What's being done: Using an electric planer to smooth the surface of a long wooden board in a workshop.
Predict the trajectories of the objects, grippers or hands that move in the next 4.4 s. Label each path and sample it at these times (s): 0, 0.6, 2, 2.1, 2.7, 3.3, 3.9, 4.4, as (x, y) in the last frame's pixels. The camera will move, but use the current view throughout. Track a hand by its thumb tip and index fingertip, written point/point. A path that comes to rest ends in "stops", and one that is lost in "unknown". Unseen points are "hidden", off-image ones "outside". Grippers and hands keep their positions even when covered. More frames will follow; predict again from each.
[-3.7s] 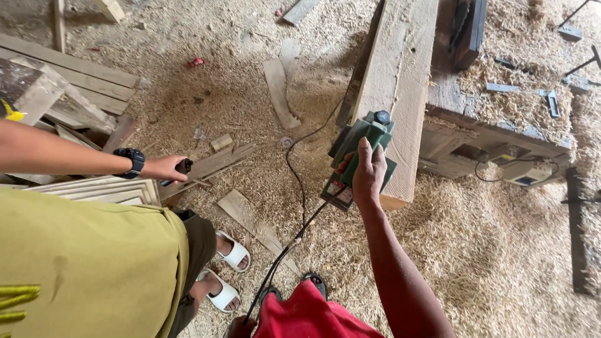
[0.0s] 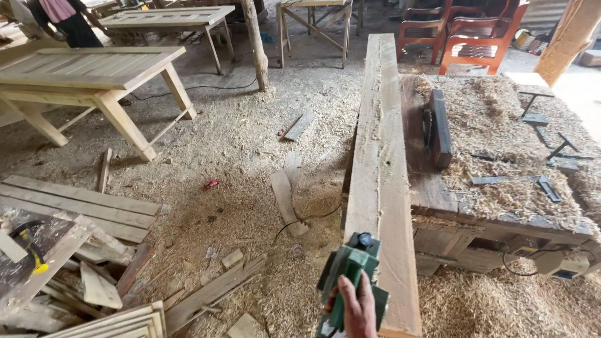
green electric planer: (351, 282) (351, 278) (341, 208) (334, 245) (341, 275) (349, 175) (354, 290) (346, 321)
black power cord: (300, 222) (300, 222) (248, 296) (242, 308) (275, 292) (272, 247) (280, 289) (258, 291)
right hand: (343, 276)/(344, 277) (362, 266)/(356, 270) (344, 185)/(342, 199) (341, 224)/(335, 241) (345, 271)/(341, 285) (353, 136)/(349, 150) (359, 270)/(359, 282) (318, 319)/(330, 331)

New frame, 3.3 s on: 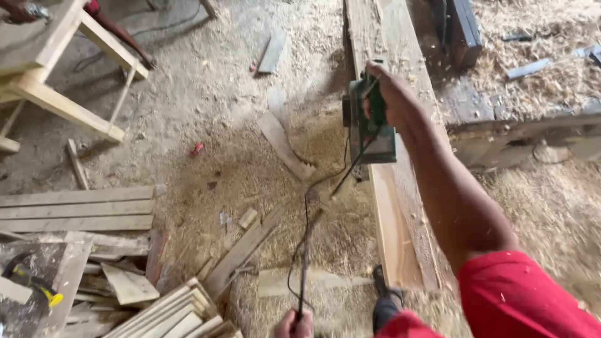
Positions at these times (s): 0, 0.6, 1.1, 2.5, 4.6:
green electric planer: (372, 115) (427, 273) (424, 305) (320, 295) (402, 183)
black power cord: (307, 239) (337, 292) (311, 301) outside (317, 295)
left hand: (308, 311)/(312, 317) (297, 323)/(300, 328) (233, 287)/(235, 289) outside (185, 331)/(181, 306)
right hand: (369, 58)/(366, 80) (429, 250)/(430, 261) (391, 312)/(406, 319) (312, 277)/(324, 290) (370, 176)/(379, 184)

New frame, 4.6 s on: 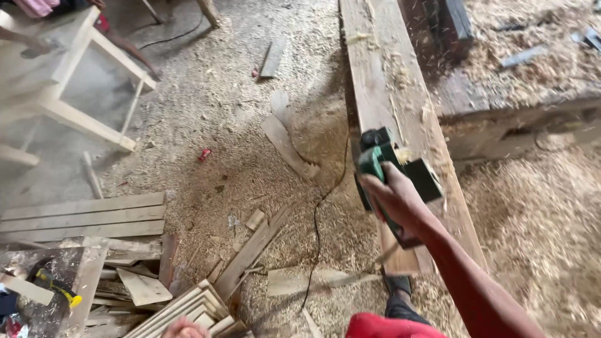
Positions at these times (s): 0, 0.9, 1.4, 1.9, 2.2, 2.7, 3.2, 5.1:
green electric planer: (392, 183) (416, 234) (407, 229) (471, 278) outside (406, 170) (430, 294) (426, 266)
black power cord: (315, 291) (321, 227) (306, 246) (311, 317) outside (304, 292) (327, 323) (318, 311)
left hand: (195, 332)/(191, 309) (380, 207)/(376, 216) (270, 217)/(262, 192) (269, 321)/(261, 323) outside outside/(274, 337) outside outside
right hand: (362, 178)/(371, 185) (361, 271)/(370, 238) (359, 266)/(372, 244) (473, 237)/(469, 248) outside (403, 146)/(401, 164) (431, 289)/(425, 293) (427, 272)/(429, 279)

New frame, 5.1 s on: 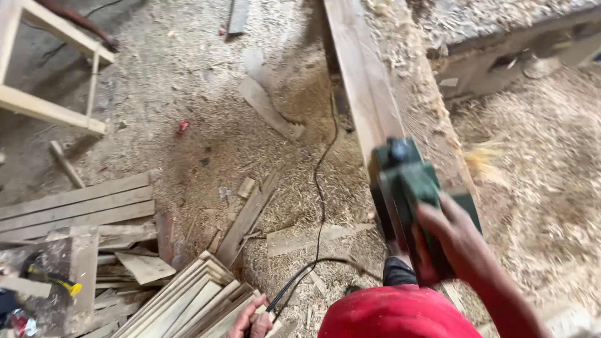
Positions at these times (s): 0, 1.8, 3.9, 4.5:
green electric planer: (416, 207) (383, 68) (440, 177) (434, 205)
black power cord: (315, 263) (308, 208) (321, 231) (331, 244)
left hand: (263, 317)/(263, 297) (269, 282)/(253, 268) (264, 295)/(265, 282) (269, 298)/(271, 283)
right hand: (418, 212)/(420, 218) (375, 27)/(379, 50) (448, 172)/(452, 182) (437, 211)/(441, 222)

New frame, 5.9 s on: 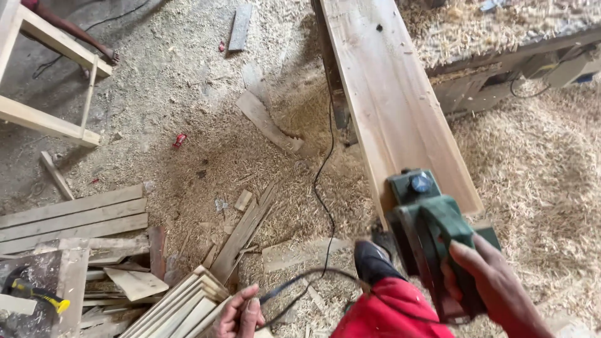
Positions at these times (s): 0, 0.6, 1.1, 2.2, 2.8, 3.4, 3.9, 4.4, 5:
green electric planer: (436, 242) (371, 61) outside outside outside outside (389, 96) outside outside
black power cord: (315, 271) (287, 174) hidden (270, 25) outside outside (304, 39) (296, 19) outside
left hand: (254, 303)/(255, 287) (215, 237)/(220, 226) unknown
right hand: (451, 241)/(452, 255) (377, 39)/(379, 53) outside outside outside outside (397, 109)/(401, 102) outside outside

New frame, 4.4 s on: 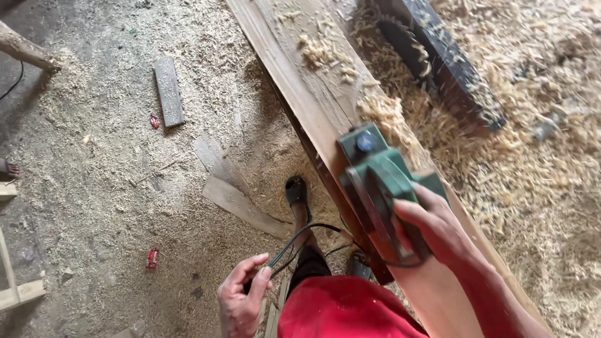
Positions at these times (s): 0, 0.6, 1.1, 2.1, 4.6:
green electric planer: (385, 192) outside (364, 176) (268, 30) (358, 96)
black power cord: (310, 226) (226, 137) (280, 216) (241, 167) hidden
left hand: (264, 271)/(265, 255) (206, 214)/(205, 204) (244, 257)/(243, 244) (201, 223)/(204, 214) unknown
right hand: (393, 202)/(400, 212) outside (378, 179)/(379, 182) (266, 10)/(273, 29) (351, 66)/(360, 89)

